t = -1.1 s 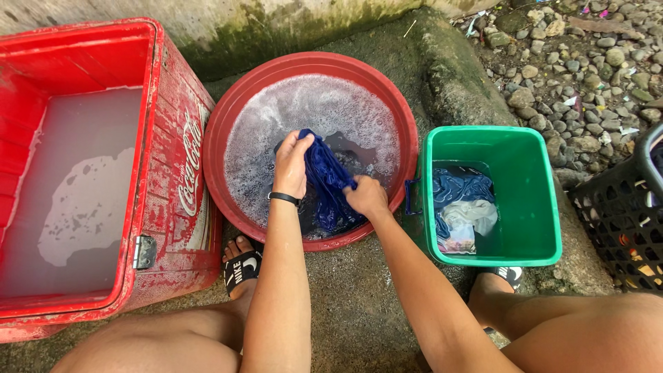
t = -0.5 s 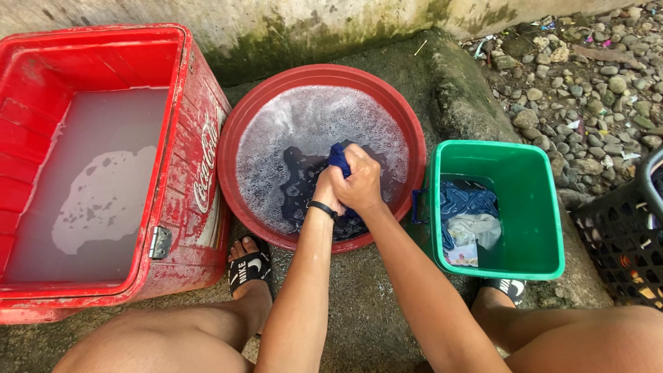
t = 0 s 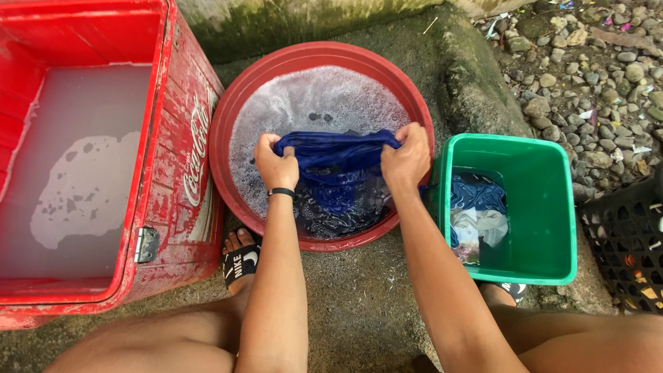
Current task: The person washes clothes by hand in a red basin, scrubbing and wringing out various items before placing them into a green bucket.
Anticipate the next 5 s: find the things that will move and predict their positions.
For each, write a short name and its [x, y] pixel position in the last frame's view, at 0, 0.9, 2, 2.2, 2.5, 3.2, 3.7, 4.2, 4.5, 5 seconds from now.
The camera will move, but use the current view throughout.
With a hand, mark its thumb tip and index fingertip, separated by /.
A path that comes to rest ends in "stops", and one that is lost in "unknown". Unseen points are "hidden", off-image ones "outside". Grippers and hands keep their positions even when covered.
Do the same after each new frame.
royal blue garment: [336, 161] [330, 199] [355, 157] [354, 167] [340, 158] [338, 208] [336, 195] [325, 198] [351, 163] [345, 173]
left hand: [291, 146]/[281, 143] [319, 170]/[305, 163] [348, 142]/[359, 152] [328, 137]/[325, 137] [288, 163]/[290, 143] [317, 210]/[317, 202] [312, 171]/[317, 177] [337, 163]/[345, 164] [330, 134]/[345, 141] [336, 190]/[330, 189]
right hand: [389, 145]/[401, 139] [359, 208]/[365, 191] [353, 137]/[371, 156] [395, 130]/[400, 146] [396, 131]/[400, 115] [356, 222]/[365, 202] [348, 198]/[353, 186] [321, 200]/[334, 202] [367, 141]/[379, 142] [347, 205]/[355, 183]

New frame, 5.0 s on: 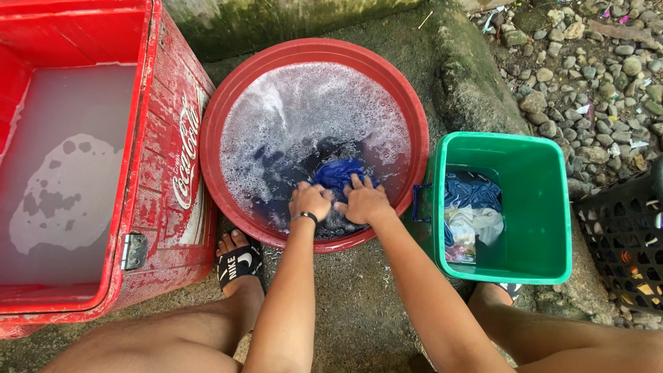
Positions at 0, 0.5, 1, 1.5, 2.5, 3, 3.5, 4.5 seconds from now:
royal blue garment: [338, 176] [328, 220] [327, 194] [348, 171] [360, 196] [339, 184] [338, 189] [350, 175]
left hand: [328, 194]/[323, 192] [333, 204]/[327, 212] [306, 162]/[308, 174] [339, 164]/[347, 169] [330, 213]/[322, 209] [313, 146]/[312, 143] [328, 166]/[339, 172] [330, 210]/[319, 200]
right hand: [339, 209]/[348, 187] [352, 213]/[355, 202] [338, 186]/[341, 182] [335, 161]/[349, 175] [353, 211]/[355, 195] [348, 193]/[353, 188] [335, 171]/[340, 187] [340, 201]/[342, 172]

